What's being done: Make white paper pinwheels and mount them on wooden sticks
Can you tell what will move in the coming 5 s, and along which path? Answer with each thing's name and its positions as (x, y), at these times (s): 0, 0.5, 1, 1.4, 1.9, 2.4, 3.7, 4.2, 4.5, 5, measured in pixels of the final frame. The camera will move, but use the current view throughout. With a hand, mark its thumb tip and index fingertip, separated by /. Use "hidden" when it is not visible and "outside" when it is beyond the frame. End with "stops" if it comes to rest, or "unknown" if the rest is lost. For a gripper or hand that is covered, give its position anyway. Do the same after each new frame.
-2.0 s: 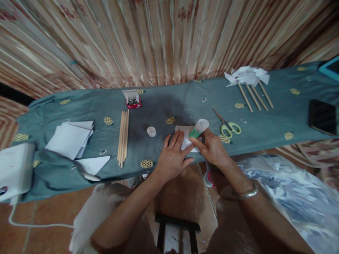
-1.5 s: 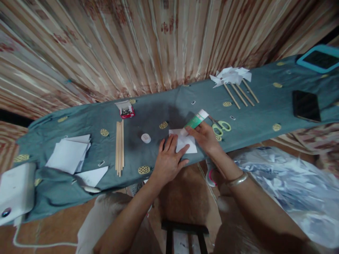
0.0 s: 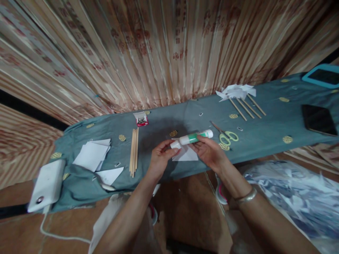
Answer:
green and white glue stick: (196, 137) (195, 138) (194, 139) (192, 140) (187, 142) (171, 142) (157, 140) stops
white glue stick cap: (175, 144) (175, 144) (176, 145) (175, 146) (173, 147) (159, 149) (147, 147) stops
left hand: (179, 149)/(175, 142) (179, 148)/(174, 142) (180, 151)/(175, 143) (179, 151)/(176, 144) (177, 152)/(174, 145) (166, 148)/(164, 142) (185, 167)/(187, 165) (188, 166)/(189, 163) (188, 166)/(191, 162) (189, 167)/(192, 164)
right hand: (197, 136)/(198, 136) (195, 137)/(196, 138) (194, 138)/(195, 139) (192, 139)/(193, 139) (185, 140)/(185, 142) (179, 144)/(180, 143) (198, 165)/(193, 162) (194, 162)/(191, 163) (195, 160)/(191, 162) (193, 160)/(192, 160)

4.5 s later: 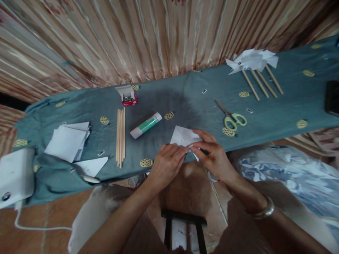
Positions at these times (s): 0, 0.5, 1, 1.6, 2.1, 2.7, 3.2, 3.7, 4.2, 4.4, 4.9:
left hand: (185, 156)/(189, 150) (187, 157)/(190, 153) (186, 156)/(189, 153) (185, 156)/(189, 152) (185, 156)/(189, 153) (183, 154)/(185, 152) (183, 155)/(184, 150) (183, 156)/(184, 155) (182, 161)/(183, 160) (183, 162)/(184, 160) (186, 163)/(189, 158)
right hand: (193, 148)/(189, 151) (190, 148)/(189, 148) (190, 148)/(189, 148) (190, 148)/(187, 145) (194, 152)/(185, 147) (198, 140)/(191, 129) (195, 144)/(189, 139) (193, 155)/(187, 144) (195, 155)/(193, 154) (193, 152)/(190, 152) (190, 149)/(187, 150)

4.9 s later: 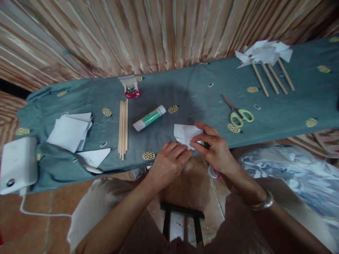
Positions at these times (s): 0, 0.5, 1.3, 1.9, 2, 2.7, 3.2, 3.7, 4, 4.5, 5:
left hand: (188, 157)/(192, 153) (188, 157)/(192, 152) (189, 158)/(192, 154) (189, 158)/(192, 154) (189, 158)/(192, 154) (189, 155)/(190, 151) (181, 146)/(184, 143) (192, 152)/(194, 143) (192, 153)/(193, 149) (184, 155)/(186, 154) (183, 156)/(186, 155)
right hand: (193, 143)/(190, 144) (192, 142)/(190, 144) (191, 143)/(191, 143) (192, 143)/(188, 143) (192, 144)/(188, 143) (195, 150)/(183, 142) (206, 137)/(196, 128) (205, 141)/(198, 131) (204, 142)/(197, 134) (197, 156)/(194, 149) (198, 151)/(196, 153)

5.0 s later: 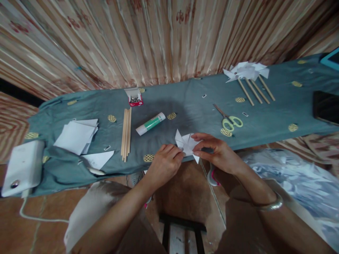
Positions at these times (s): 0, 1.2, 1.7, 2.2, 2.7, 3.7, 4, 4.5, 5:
left hand: (182, 157)/(184, 157) (185, 159)/(188, 156) (185, 159)/(188, 155) (185, 158)/(189, 154) (186, 157)/(189, 154) (185, 158)/(188, 154) (185, 157)/(188, 155) (185, 157)/(188, 155) (179, 147)/(183, 146)
right hand: (195, 152)/(194, 154) (190, 148)/(190, 150) (190, 148)/(190, 151) (191, 148)/(190, 150) (195, 149)/(185, 147) (193, 151)/(183, 148) (197, 151)/(186, 146) (195, 150)/(184, 146) (201, 147)/(189, 140)

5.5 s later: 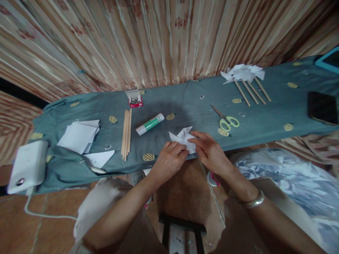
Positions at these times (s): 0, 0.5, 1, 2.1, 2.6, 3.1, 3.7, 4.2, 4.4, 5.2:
right hand: (198, 147)/(187, 142) (197, 158)/(190, 149) (192, 148)/(190, 149) (191, 145)/(189, 144) (192, 144)/(188, 143) (191, 145)/(187, 144) (190, 148)/(183, 148) (191, 148)/(183, 146) (196, 147)/(186, 142) (193, 147)/(183, 143)

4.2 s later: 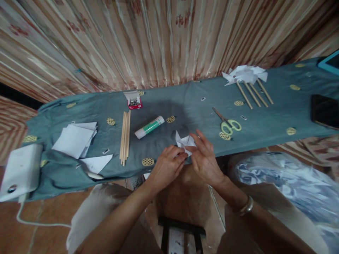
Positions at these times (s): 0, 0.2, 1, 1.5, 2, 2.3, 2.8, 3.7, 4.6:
white pinwheel paper: (184, 145) (186, 145) (185, 144) (187, 144) (185, 144) (188, 146) (188, 146) (178, 138) (172, 139)
left hand: (184, 160)/(188, 157) (185, 160)/(188, 157) (184, 159)/(187, 157) (182, 158)/(186, 154) (181, 158)/(184, 155) (181, 156)/(185, 154) (182, 156)/(185, 146) (174, 135)/(177, 137) (174, 140)/(173, 140)
right hand: (192, 152)/(183, 149) (198, 151)/(187, 146) (194, 151)/(183, 147) (198, 150)/(187, 146) (191, 152)/(184, 149) (198, 146)/(193, 137) (195, 147)/(196, 129) (190, 139)/(189, 126) (187, 152)/(182, 147)

